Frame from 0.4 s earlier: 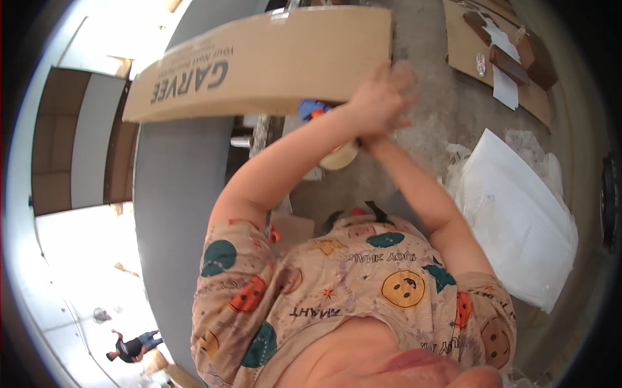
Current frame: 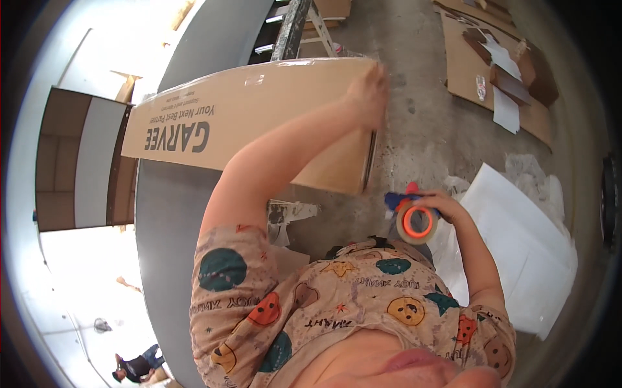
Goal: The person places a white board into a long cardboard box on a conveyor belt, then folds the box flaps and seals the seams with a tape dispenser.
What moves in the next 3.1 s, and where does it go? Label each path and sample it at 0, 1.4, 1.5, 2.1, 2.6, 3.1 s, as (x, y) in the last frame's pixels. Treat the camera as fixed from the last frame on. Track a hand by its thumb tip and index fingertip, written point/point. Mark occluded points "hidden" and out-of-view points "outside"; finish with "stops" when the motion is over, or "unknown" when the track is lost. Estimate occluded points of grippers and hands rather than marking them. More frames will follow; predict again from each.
long GARVEE cardboard box: (262, 118) (262, 164) (265, 182) (270, 153) (272, 137) (233, 43)
blue and orange tape dispenser: (412, 215) (352, 280) (336, 268) (408, 243) (478, 185) (489, 187)
left hand: (380, 122)/(380, 91) (371, 85)/(361, 82) (398, 156)/(399, 142) (378, 108)/(374, 86) (345, 105)/(330, 112) (443, 100)/(434, 95)
right hand: (416, 200)/(410, 196) (361, 275)/(361, 247) (346, 263)/(346, 239) (413, 235)/(410, 227) (487, 177)/(479, 175) (496, 188)/(488, 184)

